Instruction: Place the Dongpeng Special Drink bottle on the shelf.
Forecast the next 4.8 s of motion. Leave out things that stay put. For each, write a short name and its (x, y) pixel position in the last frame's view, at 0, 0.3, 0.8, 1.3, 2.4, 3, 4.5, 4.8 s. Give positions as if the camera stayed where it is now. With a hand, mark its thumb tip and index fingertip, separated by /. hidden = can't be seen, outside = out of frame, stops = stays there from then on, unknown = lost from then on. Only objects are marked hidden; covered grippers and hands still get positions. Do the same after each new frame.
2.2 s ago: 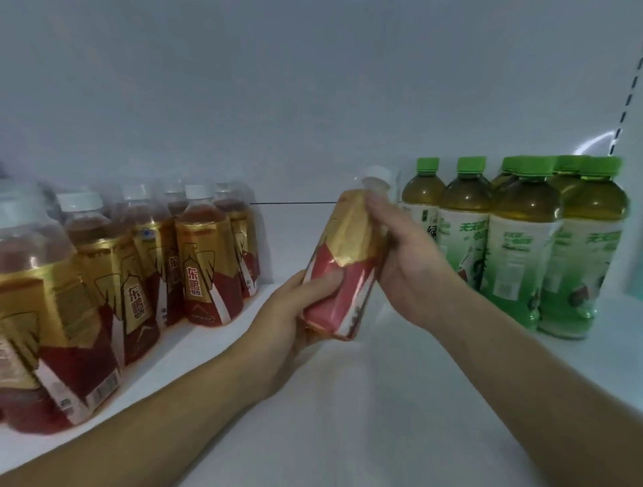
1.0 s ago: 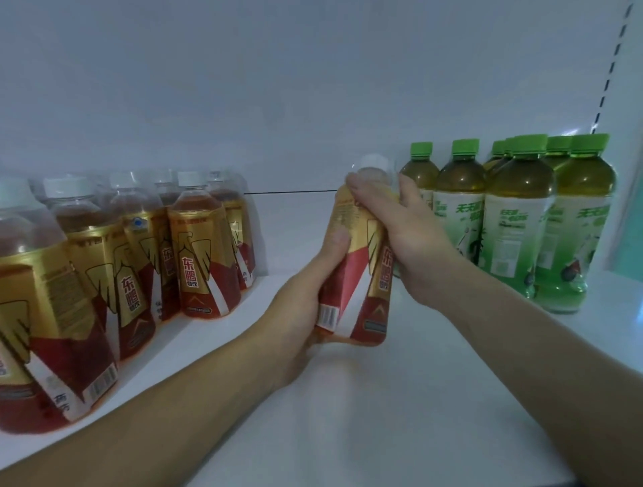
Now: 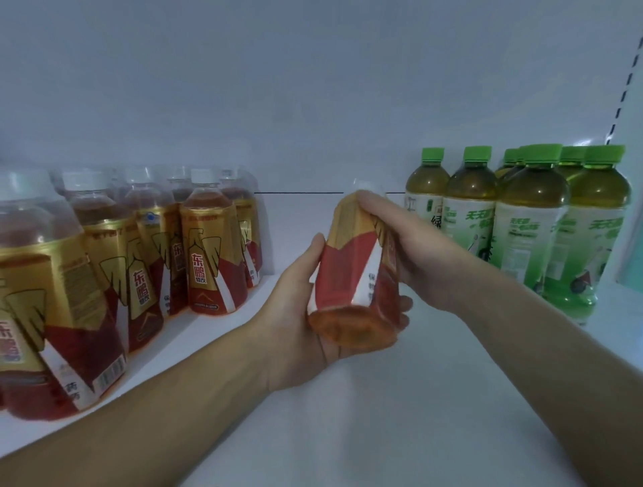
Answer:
gold and red Dongpeng drink bottle: (357, 266) (392, 236) (342, 231) (385, 261) (372, 270) hidden outside outside
left hand: (330, 231)/(398, 276) (334, 216)/(410, 272) (373, 305)/(354, 246) (371, 263)/(391, 262) (371, 333)/(370, 274) unknown
right hand: (357, 195)/(343, 226) (385, 193)/(361, 229) (321, 265)/(346, 168) (382, 162)/(345, 200) (341, 190)/(356, 196) unknown

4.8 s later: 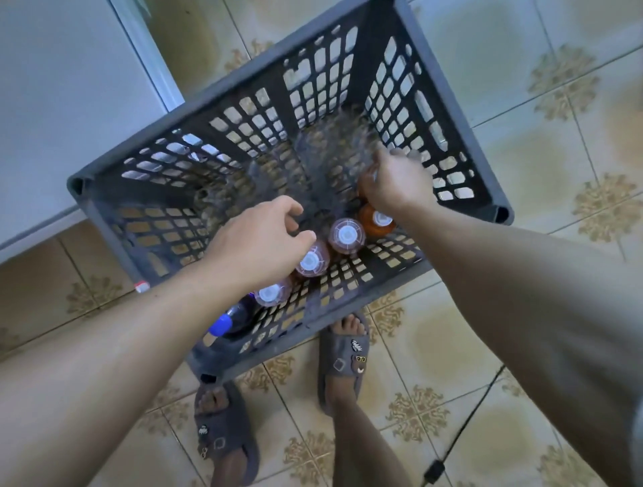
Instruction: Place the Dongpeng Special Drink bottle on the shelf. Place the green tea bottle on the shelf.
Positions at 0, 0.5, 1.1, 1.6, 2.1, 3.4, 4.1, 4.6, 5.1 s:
left hand: (312, 228)/(301, 207) (175, 367)/(161, 222) unknown
right hand: (369, 177)/(377, 156) (406, 154)/(418, 86) unknown

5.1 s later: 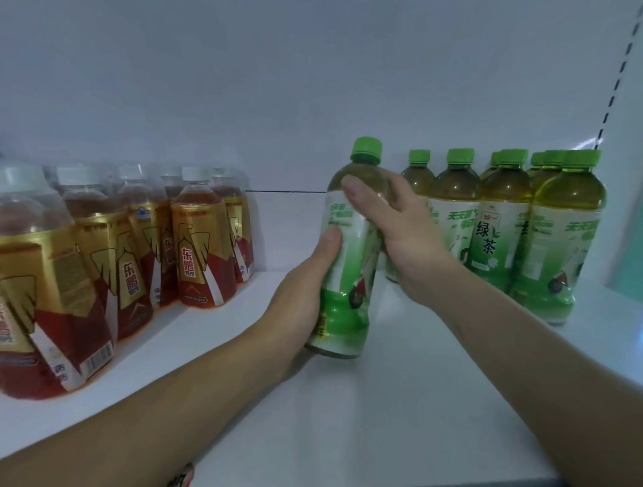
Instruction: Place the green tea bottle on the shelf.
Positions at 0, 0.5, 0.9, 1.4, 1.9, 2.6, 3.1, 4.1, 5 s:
green tea bottle: (352, 251) (343, 251) (348, 256) (343, 261) (347, 263) (341, 236) (339, 242) (366, 220) (407, 209)
green tea bottle: (454, 211) (454, 211) (454, 211) (454, 211) (454, 211) (454, 211) (454, 211) (451, 229) (447, 245)
left hand: (337, 229)/(374, 257) (318, 222)/(370, 261) (323, 223)/(372, 268) unknown
right hand: (344, 184)/(355, 178) (341, 181)/(346, 182) (344, 179)/(343, 183) (335, 185)/(335, 188) (333, 186)/(334, 203) (332, 214)/(346, 166) (321, 229)/(343, 170) (436, 151)/(434, 138) (462, 175)/(428, 177)

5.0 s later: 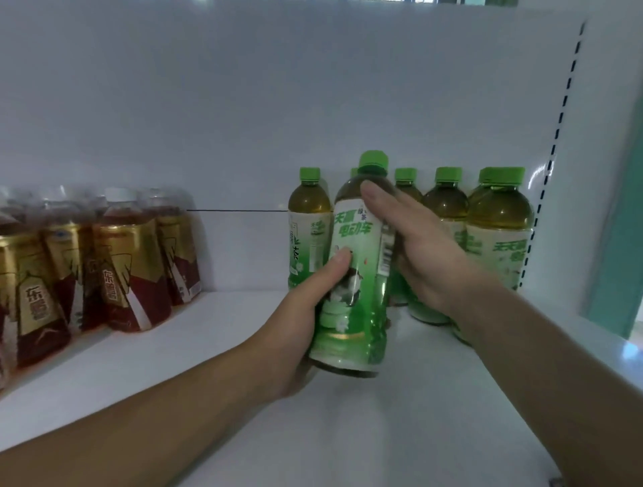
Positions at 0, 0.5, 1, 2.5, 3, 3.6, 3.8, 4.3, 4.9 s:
left hand: (356, 256)/(385, 268) (342, 243)/(377, 261) (357, 263)/(375, 271) (334, 255)/(389, 297) (342, 252)/(378, 272) (328, 247)/(375, 289) (331, 247)/(380, 277) (341, 248)/(403, 288) (339, 242)/(406, 274)
right hand: (360, 194)/(346, 195) (358, 181)/(351, 187) (365, 181)/(362, 195) (372, 175)/(352, 198) (362, 184)/(355, 191) (352, 182)/(342, 192) (347, 189)/(354, 191) (346, 180)/(326, 231) (370, 179)/(336, 211)

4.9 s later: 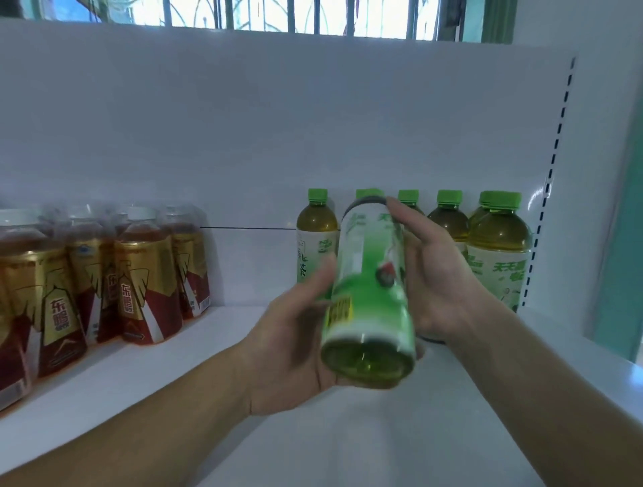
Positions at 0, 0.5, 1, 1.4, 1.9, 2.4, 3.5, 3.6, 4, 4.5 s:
green tea bottle: (369, 286) (346, 284) (279, 268) (280, 260) (294, 256) (292, 247) stops
green tea bottle: (369, 195) (369, 195) (369, 195) (358, 255) (358, 257) (329, 249) (364, 276) (368, 276) (365, 276) (354, 280)
left hand: (349, 264)/(411, 293) (365, 348)/(351, 288) (306, 309)/(288, 274) (298, 298)/(281, 265) (305, 291)/(279, 259) (338, 242)/(333, 236) (353, 289)/(362, 282) (363, 302)/(365, 287) (356, 288)/(367, 284) (333, 274)/(375, 297)
right hand: (377, 204)/(345, 233) (346, 269)/(333, 216) (352, 213)/(362, 186) (343, 195)/(364, 180) (351, 183)/(365, 175) (331, 151)/(347, 151) (359, 198)/(356, 200) (365, 196)/(362, 198) (353, 206)/(367, 196) (366, 201)/(351, 202)

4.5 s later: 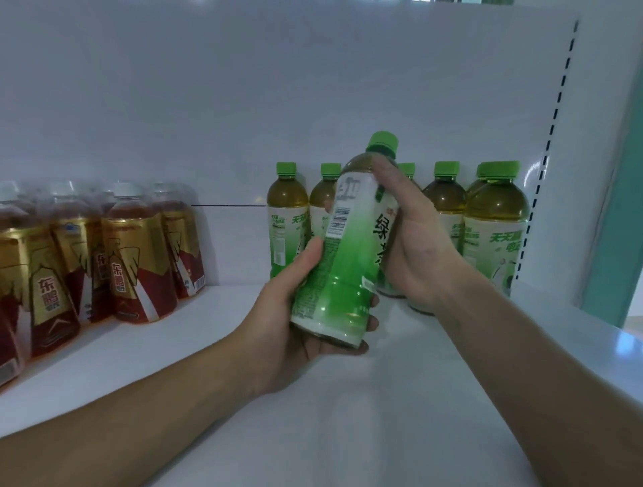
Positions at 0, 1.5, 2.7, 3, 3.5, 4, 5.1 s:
green tea bottle: (352, 244) (348, 252) (324, 252) (278, 246) (282, 243) (279, 233) (279, 233)
green tea bottle: (405, 179) (405, 179) (405, 179) (405, 179) (373, 226) (325, 170) (405, 254)
left hand: (330, 245)/(372, 269) (328, 238)/(381, 268) (338, 308)/(324, 260) (298, 286)/(281, 252) (294, 282)/(274, 240) (371, 237)/(334, 181) (353, 240)/(373, 244)
right hand: (363, 169)/(347, 173) (345, 181)/(336, 203) (310, 214)/(323, 174) (350, 174)/(373, 148) (379, 175)/(394, 168) (344, 94)/(369, 99) (360, 187)/(364, 177)

